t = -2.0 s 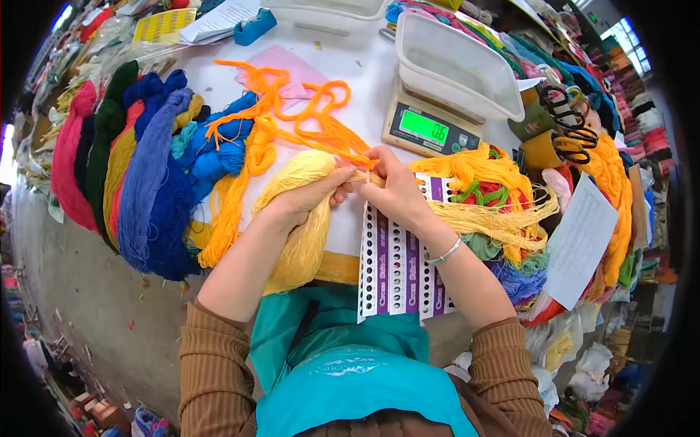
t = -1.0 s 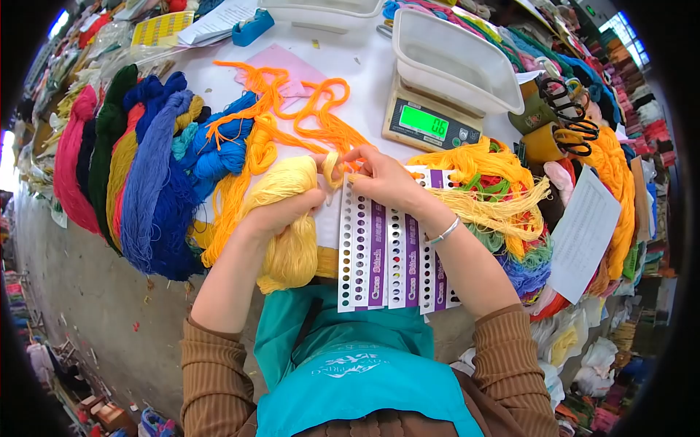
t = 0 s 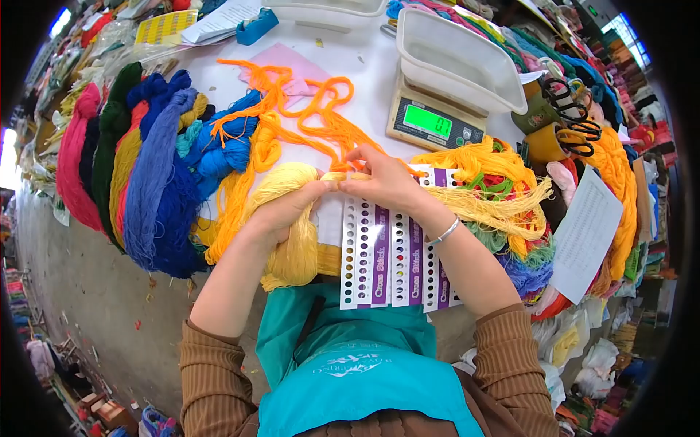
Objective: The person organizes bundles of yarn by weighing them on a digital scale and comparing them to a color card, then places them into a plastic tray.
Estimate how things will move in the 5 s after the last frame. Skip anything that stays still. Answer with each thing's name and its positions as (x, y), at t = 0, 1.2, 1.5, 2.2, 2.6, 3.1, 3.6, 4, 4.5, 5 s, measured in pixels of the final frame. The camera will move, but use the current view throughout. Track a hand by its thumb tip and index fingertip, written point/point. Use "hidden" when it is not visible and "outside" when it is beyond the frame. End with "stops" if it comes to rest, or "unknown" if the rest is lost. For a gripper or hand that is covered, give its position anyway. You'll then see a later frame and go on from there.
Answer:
large pale yellow yarn skein: (290, 219) (292, 226) (207, 232) (258, 209) (275, 204) (275, 205) (235, 206) (218, 205) (174, 161) (140, 310)
thin pale yellow yarn bundle: (465, 202) (401, 202) (238, 171) (247, 161) (255, 163) (257, 163) (265, 170) (258, 173) (283, 96) (286, 107)
white and purple perforated thread card: (365, 243) (358, 249) (356, 247) (360, 246) (375, 248) (370, 247) (362, 249) (365, 250) (349, 239) (353, 234)
left hand: (334, 181)/(335, 189) (313, 175)/(316, 177) (154, 166)/(160, 166) (306, 194)/(302, 181) (327, 190)/(319, 184) (326, 183)/(324, 179) (275, 182)/(271, 181) (258, 183)/(256, 180) (150, 42)/(152, 39) (97, 289)/(151, 177)
right hand: (351, 185)/(352, 161) (349, 166)/(343, 165) (342, 171)/(345, 164) (348, 186)/(351, 179) (369, 176)/(369, 172) (368, 173)/(370, 166) (355, 189)/(351, 178) (345, 185)/(341, 181) (356, 172)/(360, 166) (212, 306)/(189, 266)

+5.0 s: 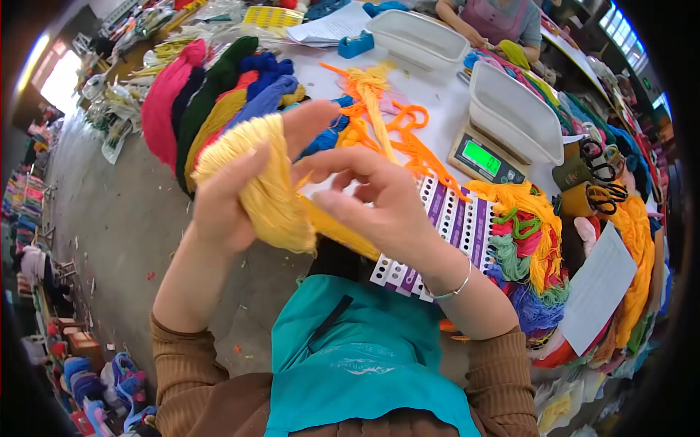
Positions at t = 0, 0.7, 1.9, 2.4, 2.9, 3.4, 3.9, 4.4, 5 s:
large pale yellow yarn skein: (262, 180) (234, 241) (222, 264) (200, 323) (191, 351) (240, 297) (266, 271) (270, 272) (316, 244)
thin pale yellow yarn bundle: hidden hidden (261, 215) (440, 110) (559, 59) (526, 116) (530, 132) (530, 132) (490, 138)
left hand: (259, 136)/(314, 103) (245, 245)/(261, 193) (151, 242)/(156, 257) unknown
right hand: (319, 203)/(313, 171) (285, 221)/(288, 218) (312, 168)/(310, 191) unknown

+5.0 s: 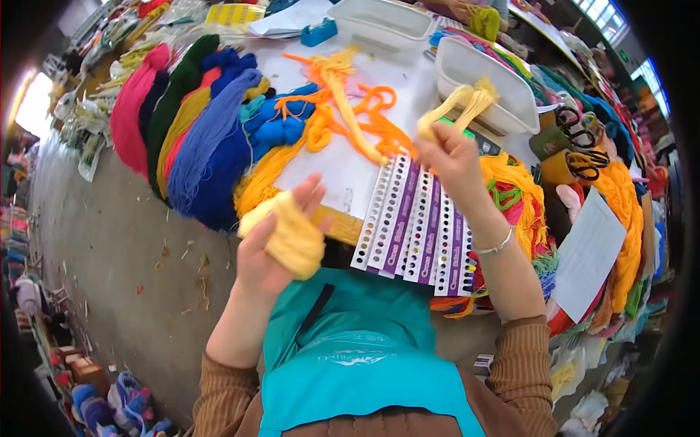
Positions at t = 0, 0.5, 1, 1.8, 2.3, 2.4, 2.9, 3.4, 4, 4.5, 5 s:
large pale yellow yarn skein: (287, 233) (314, 231) (303, 224) (229, 302) (213, 320) (211, 323) (239, 284) (236, 273) (258, 265) (277, 260) (265, 251)
thin pale yellow yarn bundle: (457, 107) (413, 139) (418, 135) (490, 69) (515, 46) (519, 42) (493, 87) (501, 98) (501, 98) (499, 98) (605, 142)
left hand: (268, 212)/(308, 182) (308, 207)/(343, 185) (323, 210)/(333, 182) unknown
right hand: (419, 142)/(419, 145) (344, 215)/(341, 211) (358, 201)/(356, 203) unknown

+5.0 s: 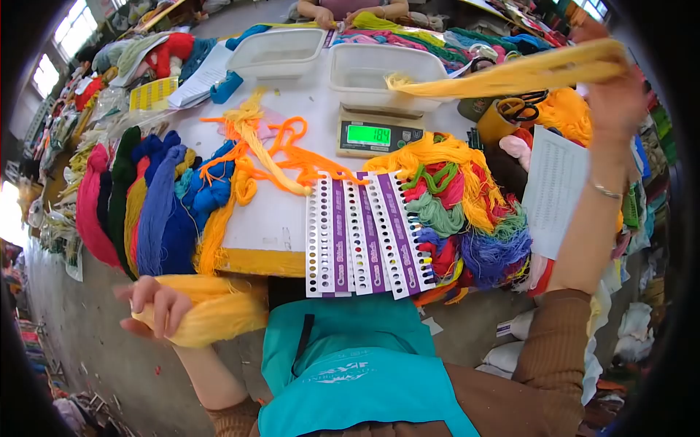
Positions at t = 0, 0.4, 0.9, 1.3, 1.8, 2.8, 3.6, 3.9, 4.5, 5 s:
large pale yellow yarn skein: (208, 309) (206, 275) (274, 234) (279, 227) (277, 226) (279, 223) (281, 212) (278, 211) (289, 220) (276, 224)
thin pale yellow yarn bundle: (514, 74) (503, 155) (436, 196) (424, 188) (388, 195) (407, 187) (421, 192) stops
white and purple perforated thread card: (334, 235) (334, 235) (334, 235) (334, 235) (334, 235) (328, 234) (335, 237) (336, 241) (342, 240) (347, 244)
left hand: (131, 328)/(120, 288) (196, 239)/(206, 236) (329, 214)/(326, 205) (309, 196)/(314, 199) (309, 187)/(317, 193) (311, 189)/(315, 190) (322, 171)/(327, 183) (320, 178)/(319, 183) (324, 182)/(325, 189) (305, 182)/(305, 193)
right hand: (626, 54)/(607, 31) (515, 74)/(496, 75) (331, 218)/(332, 223) (325, 190)/(331, 201) (446, 189)/(459, 201) (322, 195)/(317, 186) (329, 179)/(331, 177) (329, 182)/(331, 179) (330, 185)/(328, 172) (331, 190)/(330, 172)

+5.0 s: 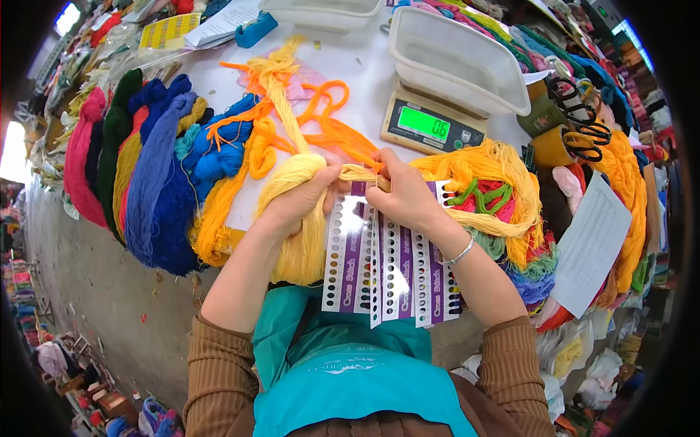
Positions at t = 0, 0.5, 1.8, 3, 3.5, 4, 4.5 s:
large pale yellow yarn skein: (297, 219) (292, 220) (289, 223) (266, 237) (277, 230) (288, 229) (285, 231)
thin pale yellow yarn bundle: (476, 221) (467, 216) (465, 214) (356, 186) (359, 185) (424, 195) (398, 180)
white and purple perforated thread card: (377, 257) (371, 255) (365, 255) (361, 266) (361, 268) (367, 267) (364, 261)
left hand: (343, 172)/(340, 185) (310, 159)/(312, 169) (302, 173)/(317, 175) (338, 191)/(346, 192) (345, 195)/(354, 185) (353, 206)/(352, 190) (298, 177)/(305, 181)
right hand: (373, 188)/(374, 163) (365, 188)/(368, 160) (350, 188)/(364, 169) (351, 182)/(353, 161) (347, 183)/(342, 173) (345, 188)/(341, 171) (427, 182)/(415, 147)

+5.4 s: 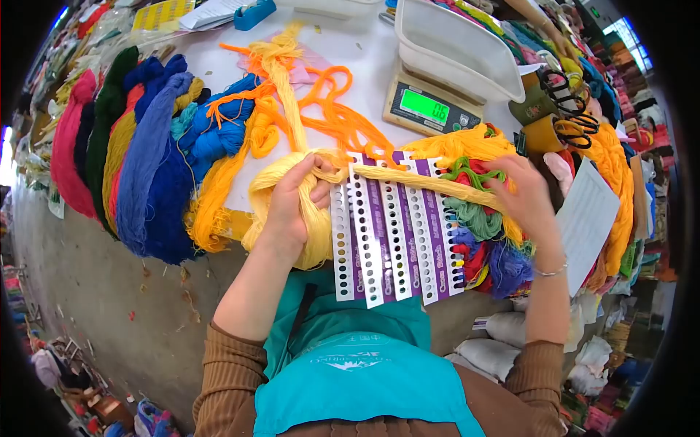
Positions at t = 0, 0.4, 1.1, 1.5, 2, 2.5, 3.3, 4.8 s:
large pale yellow yarn skein: (295, 213) (295, 206) (300, 203) (312, 201) (210, 257) (182, 272) (270, 212) (285, 204)
thin pale yellow yarn bundle: (437, 186) (465, 192) (474, 198) (479, 198) (251, 190) (241, 216) (210, 222) (328, 177)
left hand: (309, 156)/(320, 167) (314, 169)/(337, 156) (352, 188)/(350, 175) (357, 187)/(353, 167) (155, 211)/(163, 200) (103, 258)/(106, 249) (313, 198)/(309, 191) (334, 186)/(338, 164)
right hand: (493, 185)/(493, 169) (369, 172)/(367, 162) (341, 189)/(357, 165) (357, 189)/(353, 153) (352, 163)/(353, 152) (367, 179)/(363, 158) (360, 174)/(360, 168) (373, 158)/(368, 155)

